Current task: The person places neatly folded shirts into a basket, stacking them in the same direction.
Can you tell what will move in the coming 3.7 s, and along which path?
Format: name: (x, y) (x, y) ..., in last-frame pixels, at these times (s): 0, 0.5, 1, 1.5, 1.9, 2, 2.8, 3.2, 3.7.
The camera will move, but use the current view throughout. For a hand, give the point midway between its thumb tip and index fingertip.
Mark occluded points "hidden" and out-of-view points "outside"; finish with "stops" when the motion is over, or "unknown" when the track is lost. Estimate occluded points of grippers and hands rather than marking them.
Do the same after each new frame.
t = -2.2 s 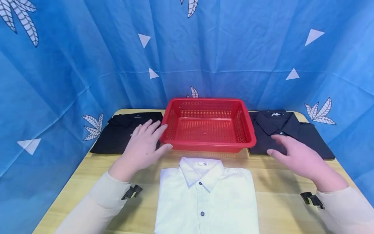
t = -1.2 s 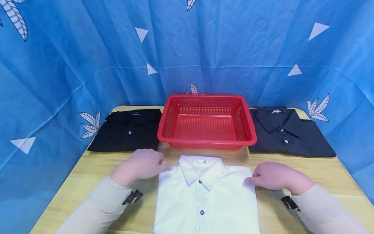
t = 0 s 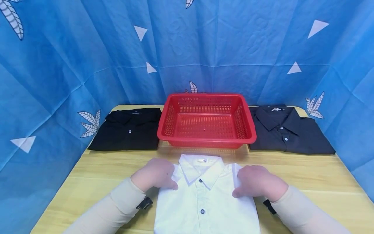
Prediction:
folded white shirt: (206, 199) (207, 195) (211, 193) (213, 188) (211, 170) (211, 165) (211, 129) (209, 114) (208, 107)
left hand: (170, 185) (176, 177) (177, 175) (175, 176) (173, 157) (172, 150) (169, 107) (170, 92) (172, 87)
right hand: (238, 192) (240, 189) (235, 182) (241, 176) (246, 161) (248, 157) (243, 110) (239, 97) (237, 92)

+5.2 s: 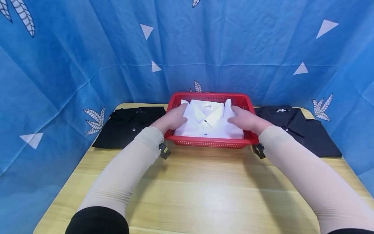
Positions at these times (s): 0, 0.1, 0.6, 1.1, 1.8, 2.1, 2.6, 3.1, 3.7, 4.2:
folded black shirt: (129, 128) (129, 128) (129, 128) (129, 128) (129, 128) (133, 129) (133, 129) (132, 131) (130, 139) (128, 145)
left hand: (185, 112) (185, 112) (185, 115) (165, 115) (123, 120) (115, 122) (110, 124) (103, 125) (100, 129) (101, 132)
right hand: (227, 114) (227, 114) (225, 116) (202, 122) (155, 153) (150, 154) (152, 143) (152, 142) (155, 143) (152, 149)

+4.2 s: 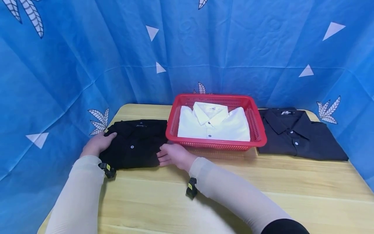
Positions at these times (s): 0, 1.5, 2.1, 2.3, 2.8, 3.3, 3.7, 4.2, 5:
folded black shirt: (133, 146) (133, 150) (129, 149) (132, 144) (151, 129) (178, 122) (199, 120) (215, 113) (215, 120)
left hand: (105, 132) (104, 141) (105, 136) (106, 129) (122, 115) (144, 109) (166, 106) (184, 99) (187, 107)
right hand: (156, 150) (154, 139) (145, 140) (150, 135) (180, 120) (209, 114) (231, 112) (245, 106) (241, 113)

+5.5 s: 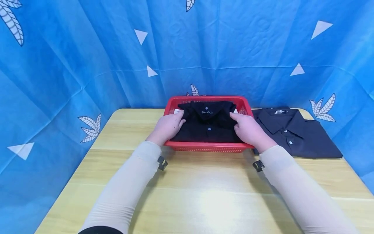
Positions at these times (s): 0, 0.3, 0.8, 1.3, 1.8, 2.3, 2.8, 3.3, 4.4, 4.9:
folded dark gray shirt: (295, 135) (295, 135) (295, 135) (295, 135) (295, 135) (295, 135) (295, 135) (295, 135) (297, 137) (301, 146)
left hand: (183, 117) (182, 120) (185, 115) (182, 120) (181, 125) (182, 112) (230, 117) (293, 148) (265, 137) (264, 138)
right hand: (230, 119) (229, 121) (228, 116) (227, 122) (226, 128) (230, 119) (260, 113) (309, 113) (334, 138) unknown

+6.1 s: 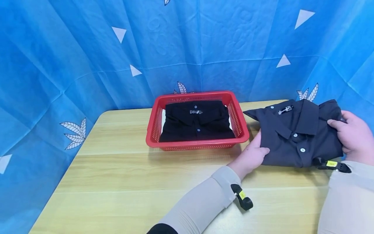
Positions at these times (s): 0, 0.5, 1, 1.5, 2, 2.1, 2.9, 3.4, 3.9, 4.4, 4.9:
folded dark gray shirt: (299, 136) (304, 128) (285, 122) (246, 115) (210, 108) (205, 106) (192, 113) (194, 118) (195, 120) stops
left hand: (267, 134) (268, 127) (246, 118) (207, 108) (173, 101) (168, 100) (160, 106) (164, 112) (162, 111) (164, 117) (160, 116)

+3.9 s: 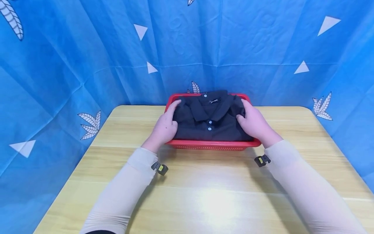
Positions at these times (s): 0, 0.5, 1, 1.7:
left hand: (176, 110) (177, 116) (173, 114) (176, 121)

